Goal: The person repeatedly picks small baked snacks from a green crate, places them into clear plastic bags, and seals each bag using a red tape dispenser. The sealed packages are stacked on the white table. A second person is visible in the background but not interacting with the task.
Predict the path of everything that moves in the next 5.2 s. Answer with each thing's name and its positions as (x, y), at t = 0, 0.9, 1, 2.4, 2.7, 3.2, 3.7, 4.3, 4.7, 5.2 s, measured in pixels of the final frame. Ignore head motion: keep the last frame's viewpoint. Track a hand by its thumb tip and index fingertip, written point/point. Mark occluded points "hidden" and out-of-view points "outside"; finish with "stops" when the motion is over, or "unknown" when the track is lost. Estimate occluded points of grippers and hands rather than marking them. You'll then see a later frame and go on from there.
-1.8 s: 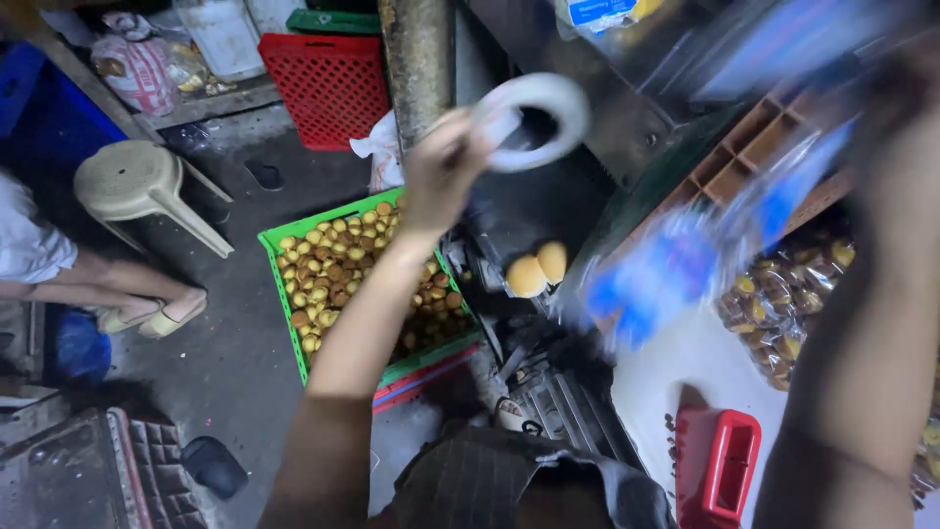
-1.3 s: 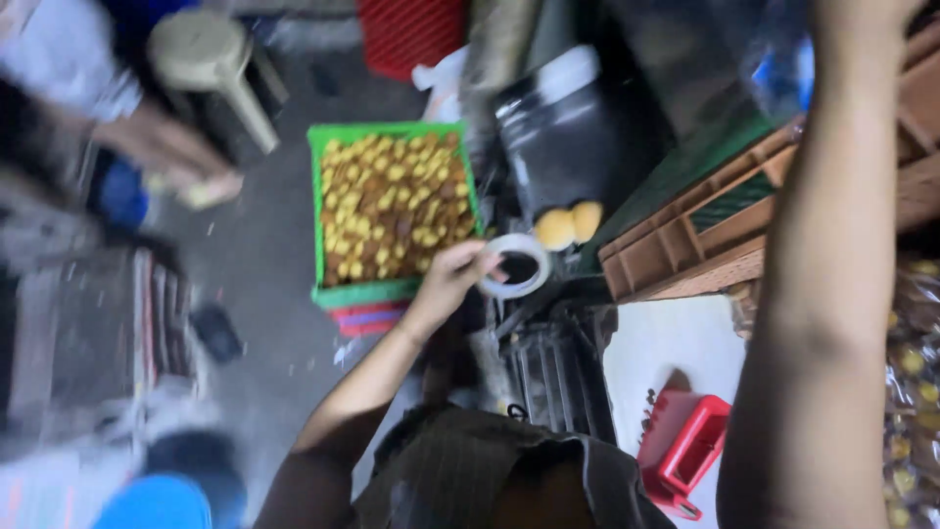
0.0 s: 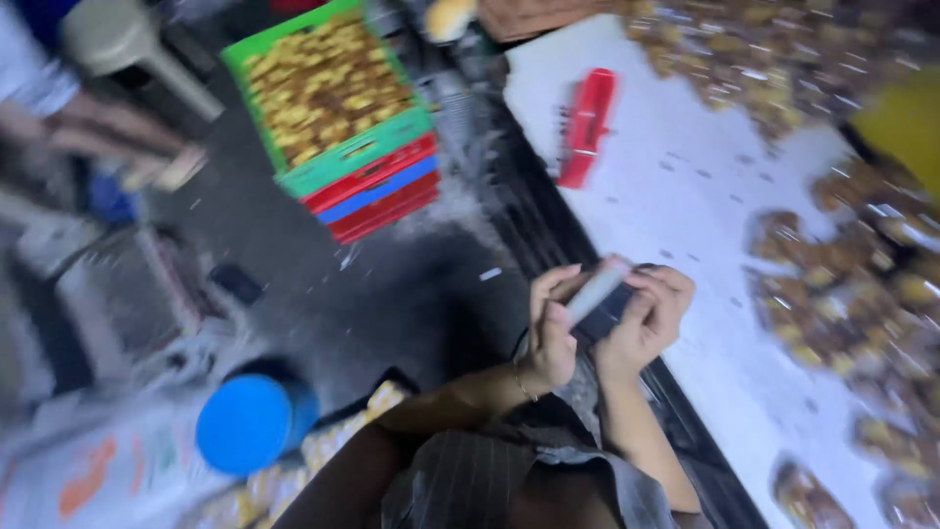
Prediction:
clear tape roll: (596, 291) (922, 406) (907, 364) (765, 380) (815, 427) (846, 437) (814, 411) (828, 379) (857, 385) (805, 332)
black tape dispenser hub: (605, 312) outside (913, 381) (758, 381) (813, 438) (844, 447) (810, 420) (824, 387) (854, 395) (803, 339)
left hand: (555, 304)/(585, 268) (899, 451)/outside (897, 425)/(930, 351) (798, 356)/(790, 346) (795, 370)/(826, 394) (840, 411)/(846, 401) (818, 389)/(819, 383) (845, 355)/(842, 360) (881, 362)/(874, 365) (823, 305)/(820, 311)
right hand: (649, 293)/(630, 280) outside outside/(929, 358) (865, 442)/(902, 389) (862, 441)/(872, 420) (909, 455)/(906, 447) (873, 425)/(854, 420) (873, 384)/(858, 377) (894, 384)/(881, 379) (840, 327)/(830, 325)

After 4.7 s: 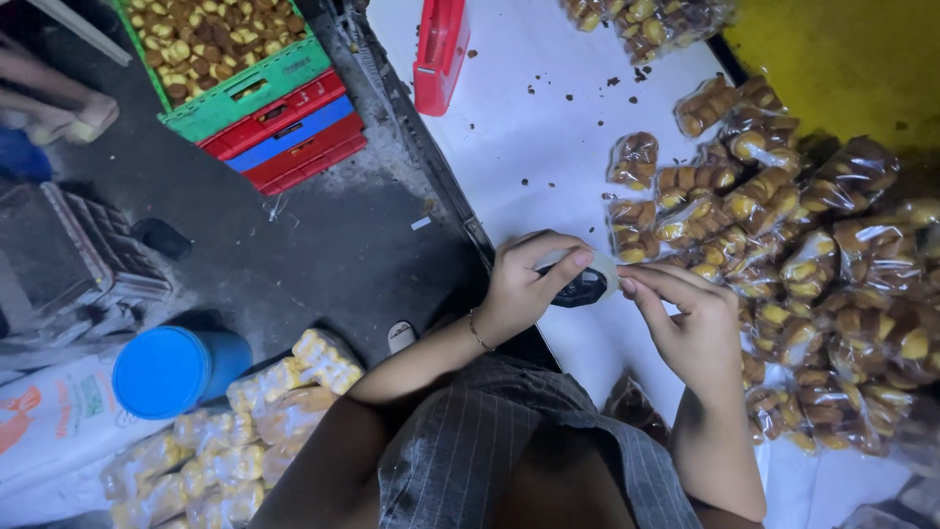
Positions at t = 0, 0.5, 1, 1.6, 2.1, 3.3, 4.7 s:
clear tape roll: (582, 276) (544, 227) (479, 137) (436, 95) hidden (505, 65) (444, 9)
black tape dispenser hub: (579, 287) (540, 229) (468, 133) (425, 90) hidden (499, 69) (442, 4)
left hand: (589, 249)/(591, 254) (548, 196)/(553, 204) (482, 103)/(487, 112) (432, 66)/(432, 73) (475, 19)/(472, 20) (511, 34)/(507, 41) (452, 27)/(440, 16)
right hand: (623, 276)/(610, 270) (584, 223)/(572, 220) (521, 136)/(508, 135) (463, 101)/(466, 104) (507, 61)/(503, 59) (535, 74)/(533, 71) outside

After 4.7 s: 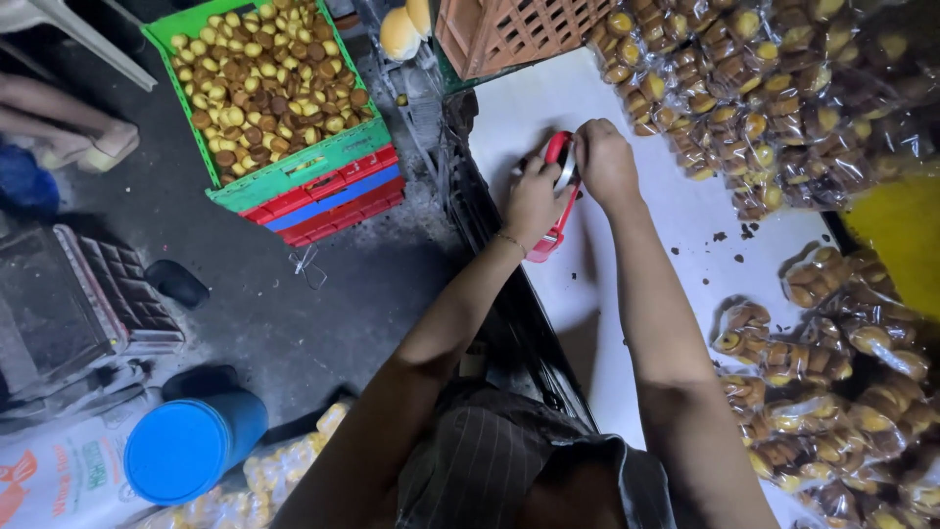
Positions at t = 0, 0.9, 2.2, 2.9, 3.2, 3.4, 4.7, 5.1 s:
clear tape roll: (564, 165) (554, 210) (601, 265) (593, 264) (588, 244) (572, 185) (563, 181) (561, 175)
black tape dispenser hub: (567, 166) (581, 212) (698, 292) (613, 270) (579, 250) (561, 187) hidden hidden
left hand: (573, 187)/(560, 174) (550, 242)/(537, 209) (579, 264)/(594, 261) (598, 297)/(591, 261) (592, 278)/(587, 216) (572, 196)/(568, 163) (574, 159)/(573, 159) (559, 193)/(570, 182)
right hand: (578, 133)/(581, 137) (544, 267)/(545, 257) (678, 298)/(700, 275) (615, 291)/(625, 247) (610, 264)/(607, 217) (585, 186)/(578, 165) (554, 203)/(556, 194) (547, 275)/(555, 273)

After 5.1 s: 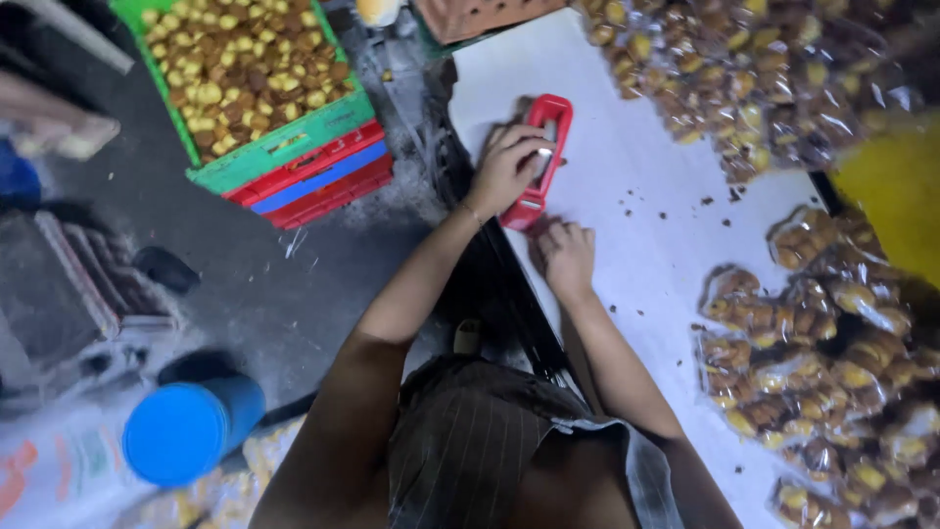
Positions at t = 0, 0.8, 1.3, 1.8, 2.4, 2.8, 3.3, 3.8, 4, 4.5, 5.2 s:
clear bag of baked snacks: hidden (873, 81) (899, 380) (616, 480) (597, 470) (560, 409) (506, 272) (608, 260) (670, 287) (752, 368) hidden
clear bag of baked snacks: hidden hidden hidden hidden hidden hidden hidden hidden hidden (838, 66) (592, 425)
left hand: (542, 163)/(553, 151) (932, 56)/(895, 18) (928, 310)/(921, 317) (639, 450)/(625, 447) (593, 466)/(592, 440) (563, 398)/(547, 384) (499, 250)/(490, 241) (623, 251)/(625, 250) (723, 176)/(726, 181) (840, 28)/(836, 29) (607, 418)/(601, 407)

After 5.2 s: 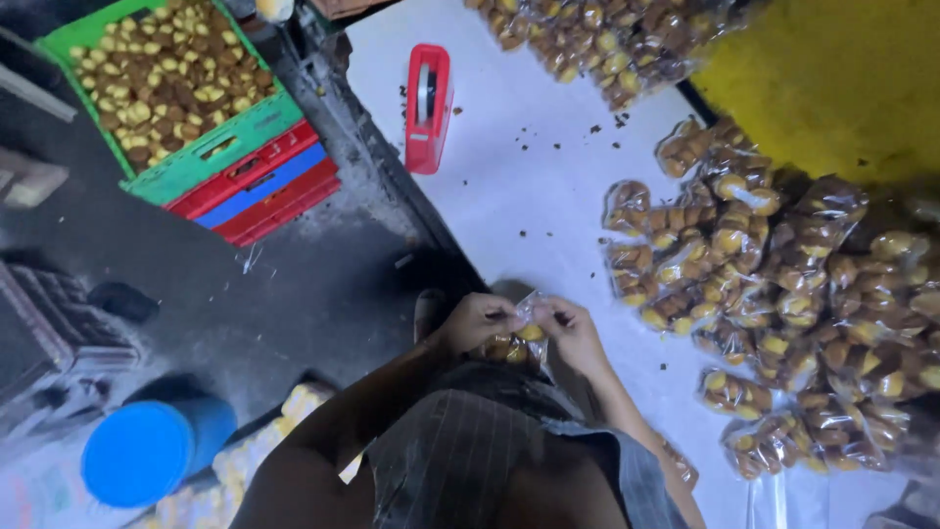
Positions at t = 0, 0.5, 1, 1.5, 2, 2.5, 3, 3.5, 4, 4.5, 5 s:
clear bag of baked snacks: (515, 338) (477, 345) (426, 240) (432, 171) (516, 206) (633, 250) hidden hidden hidden hidden hidden
clear bag of baked snacks: hidden hidden hidden hidden hidden (542, 166) (559, 315) (505, 333) (474, 318) (429, 231) (495, 198)
left hand: (526, 327)/(521, 320) (474, 336)/(463, 297) (415, 222)/(409, 219) (432, 162)/(424, 158) (499, 16)/(505, 18) (559, 134)/(566, 130) (565, 235)/(554, 254) (503, 326)/(499, 320) (464, 302)/(459, 294) (407, 189)/(401, 183) (484, 151)/(486, 139)
right hand: (533, 310)/(530, 303) (475, 338)/(469, 323) (422, 152)/(444, 143) (446, 159)/(450, 162) (509, 213)/(537, 198) (633, 254)/(659, 245) (575, 296)/(576, 290) (518, 301)/(512, 290) (467, 299)/(473, 301) (416, 123)/(420, 128) (503, 172)/(502, 151)

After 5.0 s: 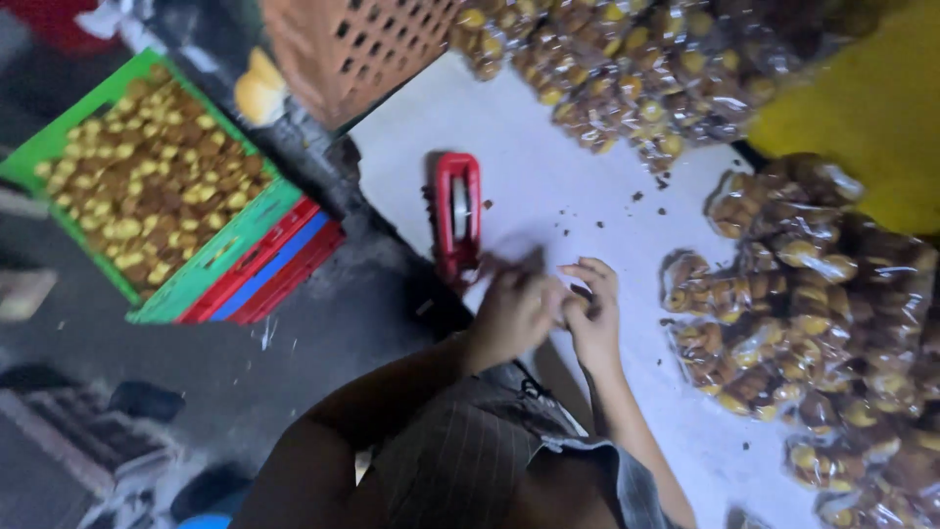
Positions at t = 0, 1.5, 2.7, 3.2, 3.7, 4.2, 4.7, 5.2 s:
clear bag of baked snacks: (552, 303) (717, 352) hidden hidden hidden hidden hidden hidden
clear bag of baked snacks: hidden (679, 56) (612, 464) (559, 451) (498, 359) (469, 305) (596, 302) (898, 404)
left hand: (553, 291)/(554, 278) (691, 36)/(707, 37) (618, 466)/(607, 446) (544, 439)/(541, 427) (490, 349)/(476, 336) (462, 285)/(455, 270) (609, 251)/(597, 228) (685, 128)/(684, 112)
right hand: (570, 299)/(567, 277) (684, 452)/(674, 442) (617, 428)/(612, 413) (554, 450)/(554, 442) (497, 311)/(516, 283) (499, 268)/(502, 273) (591, 310)/(620, 291) (868, 422)/(877, 405)

